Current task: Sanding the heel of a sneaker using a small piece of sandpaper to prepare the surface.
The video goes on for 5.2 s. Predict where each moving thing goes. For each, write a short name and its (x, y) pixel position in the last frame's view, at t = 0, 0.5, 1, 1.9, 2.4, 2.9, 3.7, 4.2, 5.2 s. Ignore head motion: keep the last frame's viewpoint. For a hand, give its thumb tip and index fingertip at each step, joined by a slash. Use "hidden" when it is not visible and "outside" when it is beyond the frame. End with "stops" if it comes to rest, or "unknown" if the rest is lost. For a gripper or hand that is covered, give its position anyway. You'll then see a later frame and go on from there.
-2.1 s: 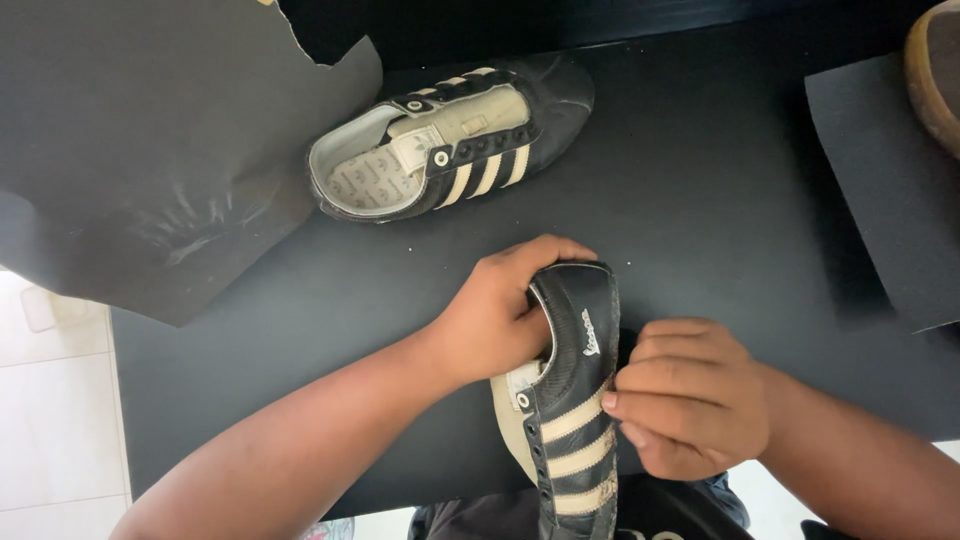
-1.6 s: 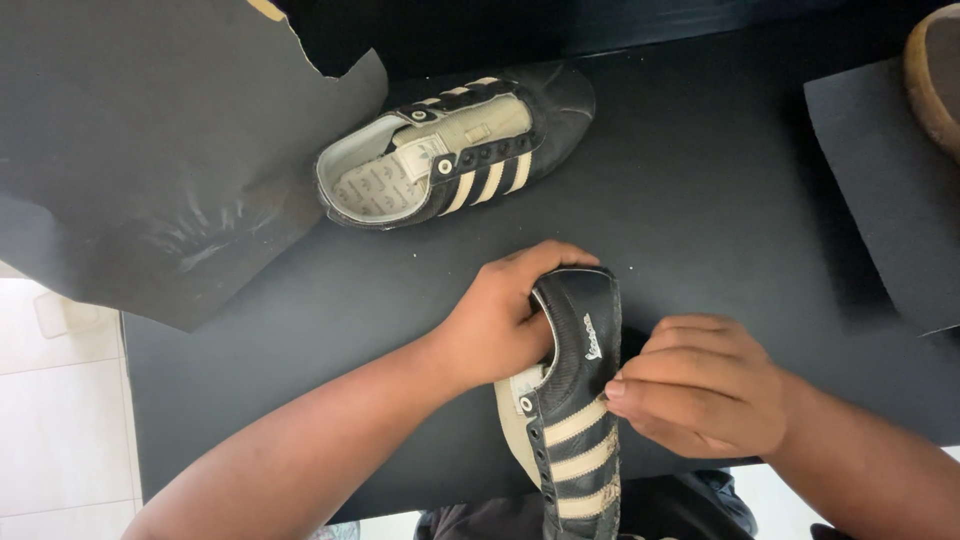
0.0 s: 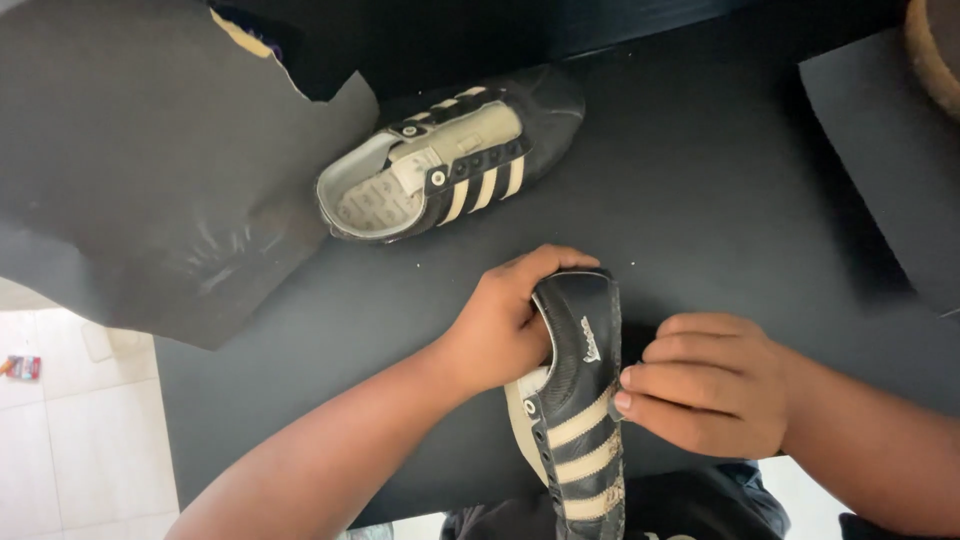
small piece of sandpaper: (617, 402) (613, 409) (605, 435) (603, 437) (610, 410) (604, 436) (610, 408) (609, 432) (618, 401)
right hand: (625, 393)/(626, 402) (617, 404)/(619, 406) (615, 422)/(617, 428) (621, 436)/(609, 434) (622, 399)/(617, 404) (616, 433)/(615, 432) (621, 400)/(619, 403) (615, 428)/(617, 426) (627, 395)/(619, 398)

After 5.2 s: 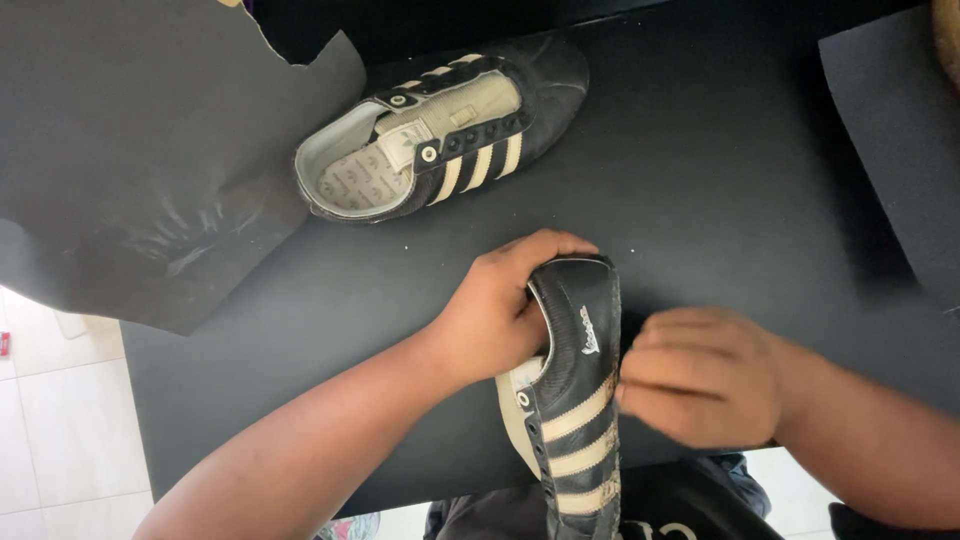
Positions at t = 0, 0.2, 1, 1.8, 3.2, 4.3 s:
small piece of sandpaper: (618, 396) (611, 416) (619, 377) hidden hidden (638, 374)
right hand: (628, 390)/(619, 393) (626, 414)/(619, 416) (622, 384)/(625, 379) (627, 413)/(618, 409) (616, 390)/(621, 391) (649, 367)/(647, 369)

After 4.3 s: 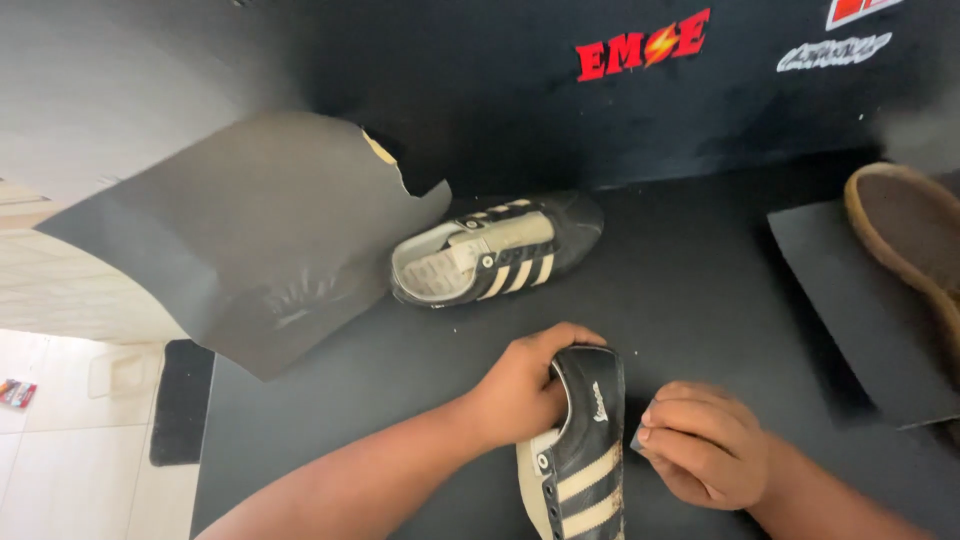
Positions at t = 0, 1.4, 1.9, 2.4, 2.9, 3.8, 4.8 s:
black sneaker with cream stripes: (582, 453) (598, 441) (598, 441) (598, 450) (579, 446) (585, 453) (582, 454)
small piece of sandpaper: (638, 441) hidden hidden (624, 348) (659, 344) (628, 423) (624, 427)
left hand: (565, 374)/(603, 347) (640, 466)/(640, 477) (572, 397)/(619, 329) (567, 359)/(592, 322) (598, 352)/(610, 330) (590, 346)/(618, 329) (584, 349)/(618, 330)
right hand: (646, 437)/(644, 436) (637, 348)/(633, 337) (638, 354)/(635, 337) (639, 352)/(633, 340) (668, 342)/(667, 339) (625, 454)/(626, 447) (628, 443)/(626, 436)

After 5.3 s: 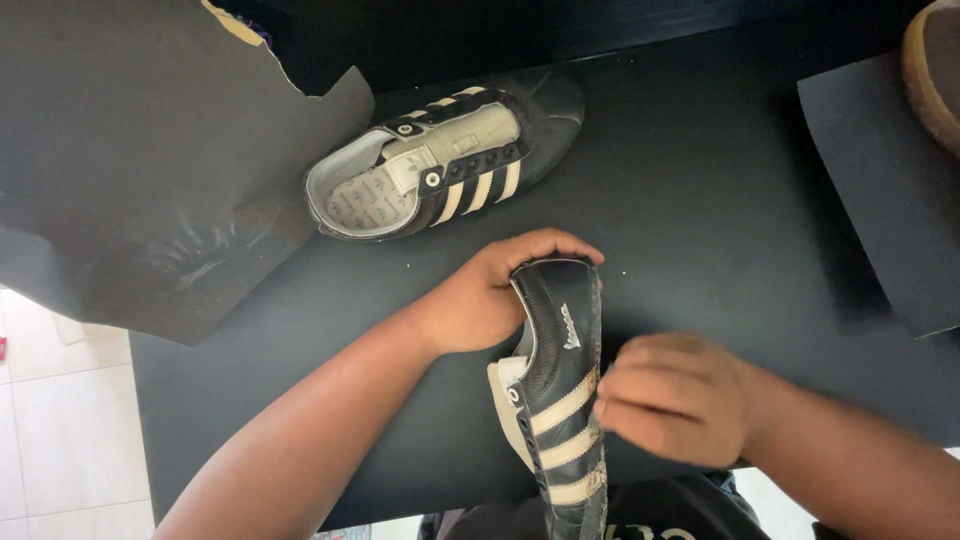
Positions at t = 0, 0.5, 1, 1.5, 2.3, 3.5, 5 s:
small piece of sandpaper: (603, 386) (605, 376) (598, 400) (599, 381) (606, 380) (609, 361) (612, 366)
right hand: (607, 405)/(605, 400) (609, 383)/(607, 383) (604, 409)/(601, 407) (606, 401)/(602, 399) (615, 396)/(606, 390) (613, 385)/(611, 387) (610, 396)/(613, 394)

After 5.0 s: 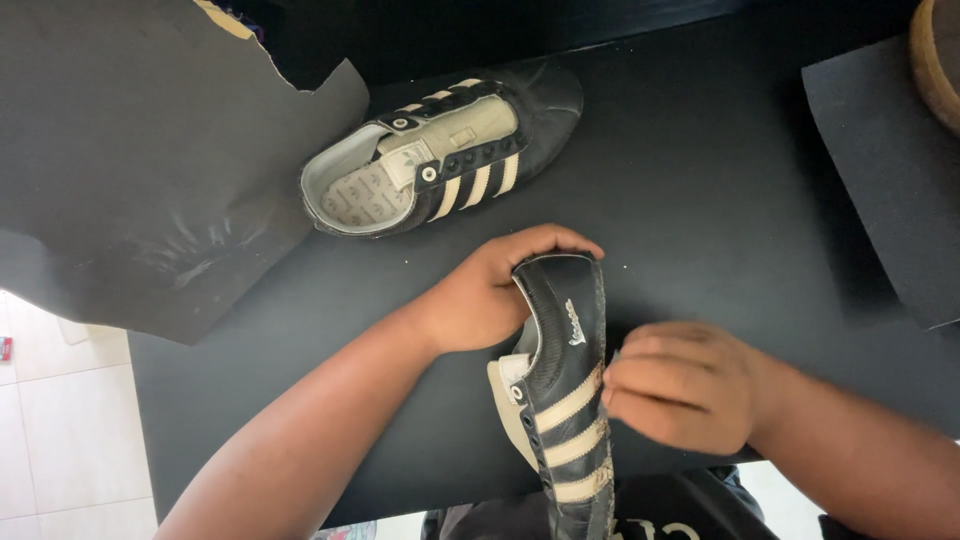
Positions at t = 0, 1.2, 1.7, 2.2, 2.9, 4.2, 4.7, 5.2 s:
black sneaker with cream stripes: (562, 397) (561, 400) (563, 402) (567, 401) (566, 400) (558, 373) (559, 355) (546, 342)
small piece of sandpaper: (612, 363) (612, 373) (616, 352) (620, 350) (623, 346) (649, 335) (644, 278) (643, 263)
left hand: (553, 285)/(599, 257) (565, 279)/(599, 248) (564, 275)/(600, 249) (562, 278)/(601, 253) (558, 277)/(600, 251) (565, 274)/(593, 232) (540, 279)/(577, 231) (558, 263)/(566, 230)
right hand: (610, 394)/(613, 391) (616, 383)/(595, 410) (636, 363)/(613, 376) (634, 374)/(614, 385) (638, 374)/(603, 399) (660, 331)/(657, 333) (666, 281)/(662, 272) (661, 270)/(652, 262)

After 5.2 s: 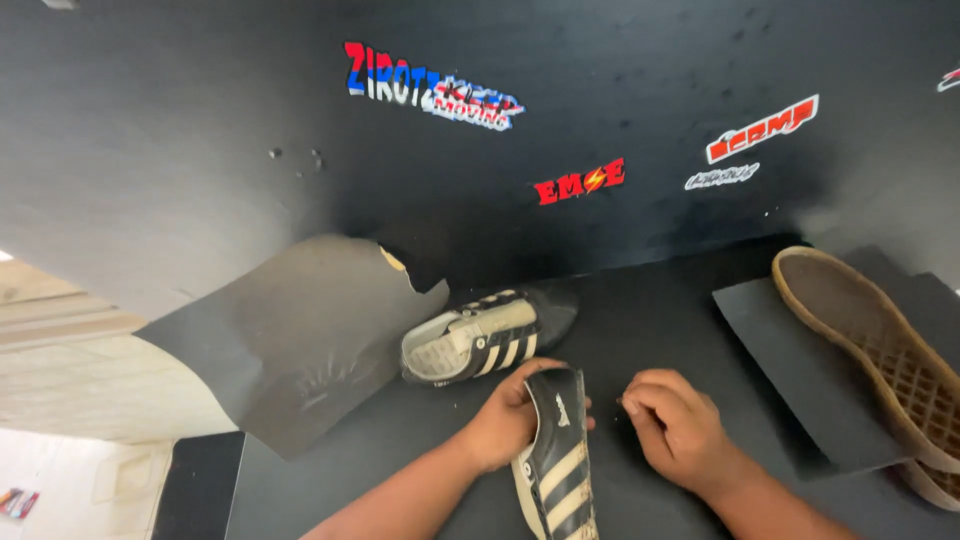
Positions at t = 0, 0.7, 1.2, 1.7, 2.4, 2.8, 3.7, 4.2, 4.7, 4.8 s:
black sneaker with cream stripes: (558, 462) (545, 447) (548, 454) (554, 457) (563, 466) (571, 472) (571, 467) stops
small piece of sandpaper: (621, 401) (615, 412) (609, 417) (608, 418) (607, 440) (601, 456) (599, 462) (602, 443) (598, 456) (601, 440)
left hand: (565, 399)/(569, 379) (554, 390)/(558, 372) (553, 394)/(559, 368) (553, 384)/(561, 363) (555, 391)/(565, 358) (557, 399)/(570, 361) (555, 394)/(572, 359) (555, 394)/(568, 358) (547, 395)/(569, 362) (546, 394)/(568, 362)
right hand: (633, 405)/(628, 401) (626, 412)/(621, 409) (620, 417)/(614, 414) (618, 419)/(614, 414) (620, 439)/(613, 435) (619, 455)/(606, 451) (612, 462)/(597, 459) (609, 452)/(599, 448) (610, 459)/(603, 448) (612, 450)/(605, 440)

